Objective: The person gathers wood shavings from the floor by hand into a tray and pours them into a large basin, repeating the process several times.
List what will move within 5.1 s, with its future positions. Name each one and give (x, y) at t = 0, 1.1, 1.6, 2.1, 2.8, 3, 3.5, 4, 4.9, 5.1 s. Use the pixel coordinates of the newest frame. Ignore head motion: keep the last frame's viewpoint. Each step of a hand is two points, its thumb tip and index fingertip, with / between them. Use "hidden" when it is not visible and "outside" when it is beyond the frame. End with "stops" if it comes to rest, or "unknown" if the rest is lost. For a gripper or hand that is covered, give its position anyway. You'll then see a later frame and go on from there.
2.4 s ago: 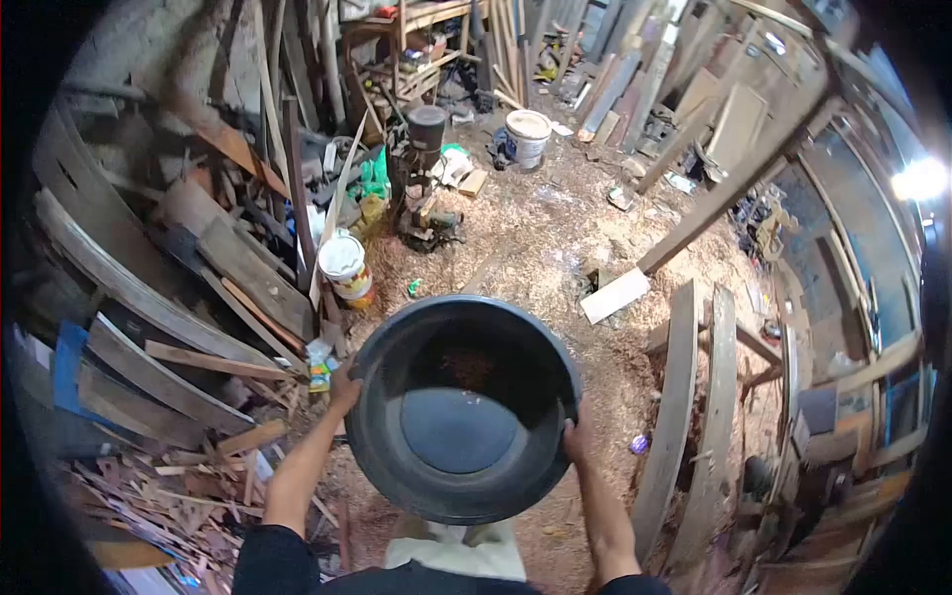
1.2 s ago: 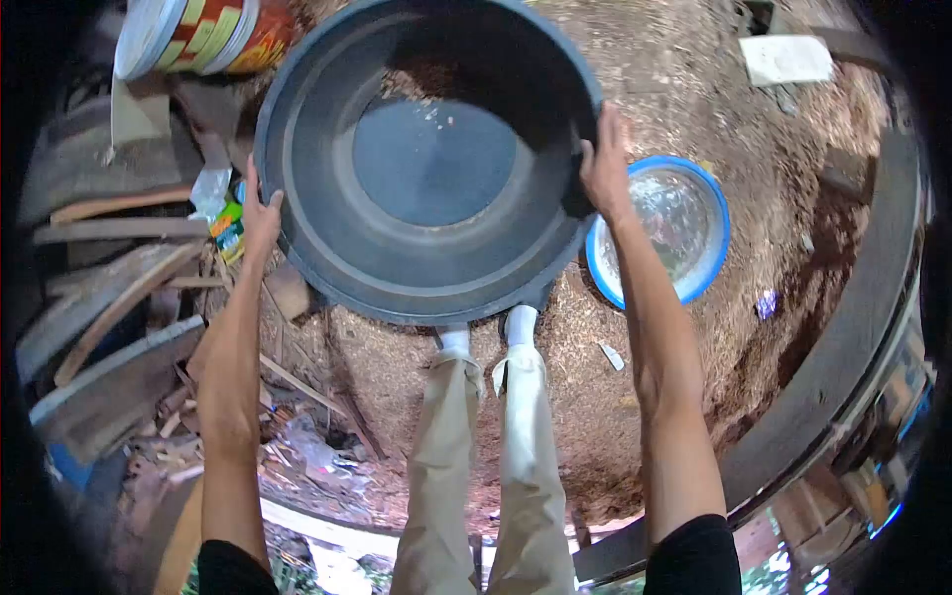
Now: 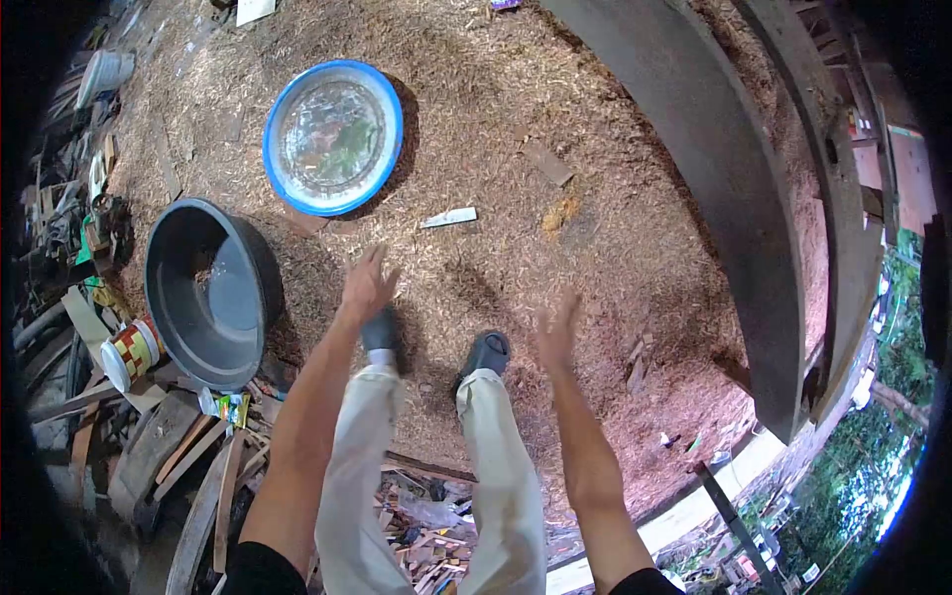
round blue-rimmed tray: (332, 138) (332, 138) (349, 135) (386, 134) (448, 140) stops
heap of wood shavings: hidden hidden hidden hidden hidden hidden hidden (603, 150) (616, 165) (611, 162)
left hand: (398, 273)/(382, 246) (326, 160)/(295, 143) (324, 209)/(287, 195) (321, 200)/(287, 164) (544, 186)/(553, 149) (575, 184)/(595, 148) (640, 124)/(639, 93) (603, 146)/(606, 120) (618, 185)/(629, 150) (603, 187)/(620, 150)
right hand: (540, 309)/(577, 290) (400, 136)/(409, 99) (400, 150)/(405, 104) (440, 168)/(456, 109) (611, 232)/(626, 202) (619, 199)/(650, 178) (668, 123)/(677, 130) (627, 147)/(639, 140) (630, 181)/(658, 179) (623, 176)/(654, 171)

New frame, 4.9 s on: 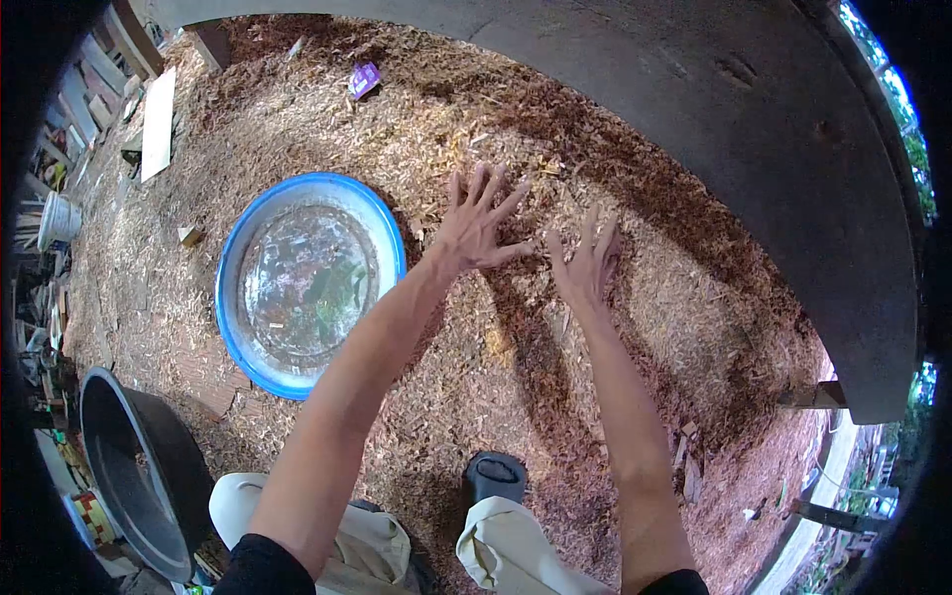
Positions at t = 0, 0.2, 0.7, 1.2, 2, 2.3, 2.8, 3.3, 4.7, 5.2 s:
heap of wood shavings: (535, 231) (528, 231) (527, 224) (545, 223) (310, 328) (300, 308) stops
left hand: (533, 250)/(523, 179) (513, 268)/(515, 191) (528, 213)/(526, 180) (534, 202)/(538, 180) (262, 330)/(246, 304) (297, 307)/(271, 275) (474, 167)/(436, 143) (506, 138)/(478, 125) (234, 308)/(220, 276) (273, 344)/(255, 308)
right hand: (552, 234)/(601, 211) (537, 231)/(588, 202) (532, 206)/(554, 189) (549, 203)/(546, 186) (253, 316)/(260, 281) (335, 263)/(357, 214) (658, 245)/(675, 246) (586, 173)/(604, 184) (256, 284)/(280, 252) (298, 332)/(304, 302)

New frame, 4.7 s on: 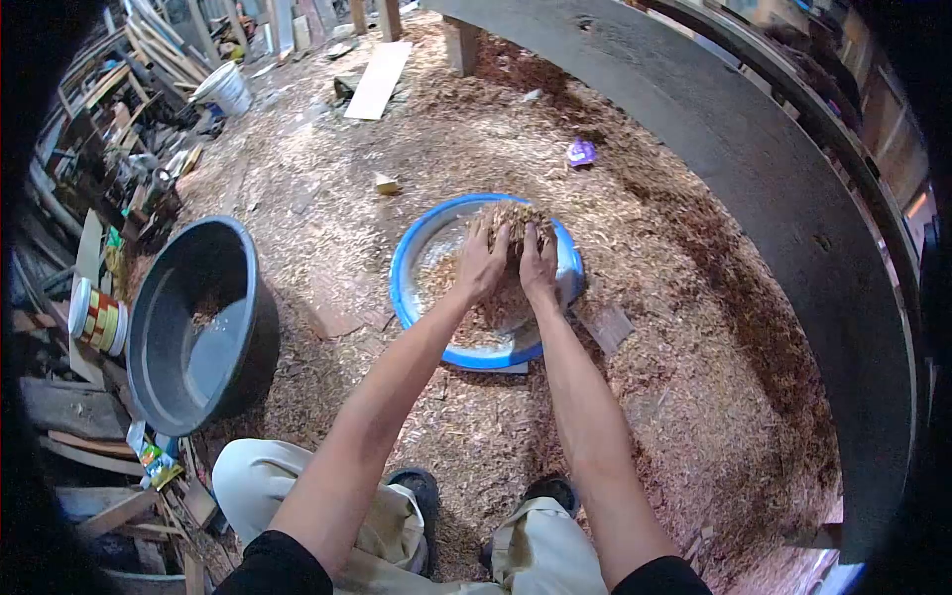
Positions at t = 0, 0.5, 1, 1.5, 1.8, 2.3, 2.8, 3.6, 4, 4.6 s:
small flat wood offcut: (607, 329) (607, 329) (615, 315) (596, 281) (392, 298) (358, 402) (370, 391) stops
left hand: (509, 229)/(492, 206) (473, 280)/(472, 248) (586, 330)/(624, 288) (577, 273)/(598, 245) (377, 319)/(372, 274) (352, 426)/(339, 384) (561, 318)/(594, 253) (614, 315)/(650, 272) (609, 324)/(641, 289) (602, 286)/(638, 236)
right hand: (529, 225)/(540, 219) (518, 277)/(525, 262) (613, 352)/(646, 302) (604, 314)/(622, 266) (421, 328)/(415, 269) (381, 411)/(363, 369) (615, 306)/(649, 262) (626, 331)/(650, 292) (621, 345)/(648, 309) (624, 299)/(646, 257)

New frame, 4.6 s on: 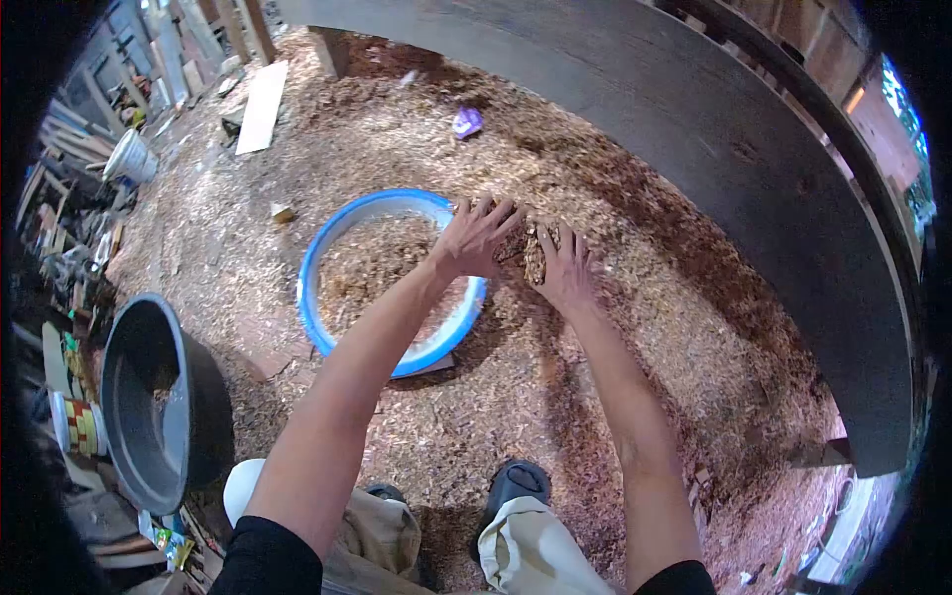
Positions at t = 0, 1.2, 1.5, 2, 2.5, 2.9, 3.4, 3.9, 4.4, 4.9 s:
heap of wood shavings: (379, 275) (380, 295) (389, 282) stops
left hand: (497, 273)/(523, 208) (353, 352)/(332, 283) (374, 326)/(353, 261) (567, 349)/(586, 282) (564, 311)/(559, 250) (576, 296)/(562, 237) (539, 342)/(563, 275) (547, 321)/(563, 261) (551, 312)/(569, 261) (546, 321)/(565, 277)
right hand: (528, 280)/(540, 229) (371, 341)/(349, 274) (417, 306)/(421, 241) (658, 369)/(697, 337) (638, 343)/(675, 332) (618, 293)/(645, 282) (551, 335)/(573, 280) (552, 318)/(572, 268) (557, 313)/(573, 266) (556, 321)/(572, 279)

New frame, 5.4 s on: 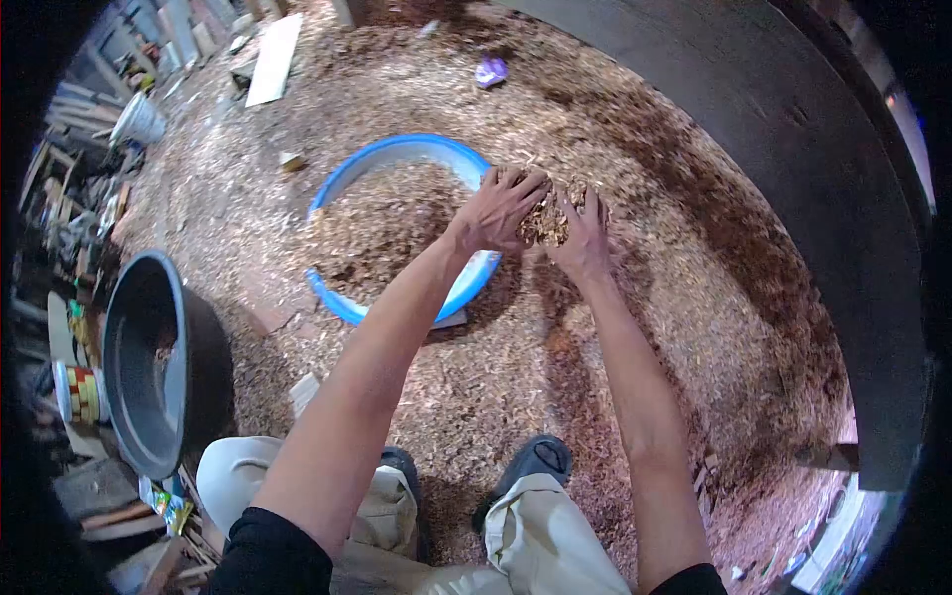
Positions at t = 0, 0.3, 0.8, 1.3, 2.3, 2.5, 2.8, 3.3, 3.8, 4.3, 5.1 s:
left hand: (519, 247)/(544, 183) (387, 257)/(389, 183) (367, 278)/(348, 217) (401, 234)/(390, 188) (578, 278)/(577, 230) (579, 279)/(578, 231) (576, 275)/(572, 229) (579, 274)/(571, 225) (573, 311)/(603, 244) (564, 269)/(585, 206) (534, 272)/(558, 203)
right hand: (541, 240)/(558, 184) (412, 242)/(399, 176) (370, 248)/(366, 210) (428, 205)/(442, 160) (674, 373)/(703, 369) (659, 339)/(689, 337) (631, 287)/(660, 278) (574, 275)/(616, 241) (585, 304)/(606, 241) (580, 274)/(596, 212) (557, 259)/(570, 203)

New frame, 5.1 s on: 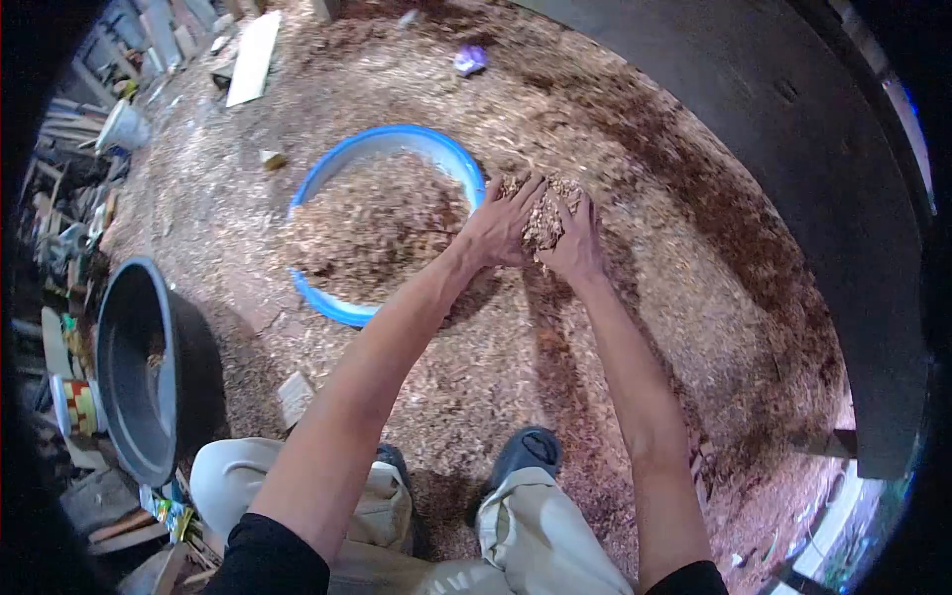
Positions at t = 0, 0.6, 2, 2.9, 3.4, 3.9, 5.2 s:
round blue-rimmed tray: (387, 225) (387, 225) (383, 228) (143, 318) (163, 412) (161, 411) (163, 399)
heap of wood shavings: (376, 228) (376, 228) (360, 230) (116, 346) (138, 435) (137, 429) (122, 461)
left hand: (514, 263)/(537, 191) (340, 294)/(316, 209) (275, 243)/(258, 238) (80, 397)/(96, 405) (128, 495)/(144, 503) stops
right hand: (538, 249)/(549, 191) (357, 273)/(332, 190) (431, 180)/(444, 157) (105, 258)/(111, 239) (126, 351)/(130, 338) (123, 341)/(126, 330) (132, 332)/(131, 320)

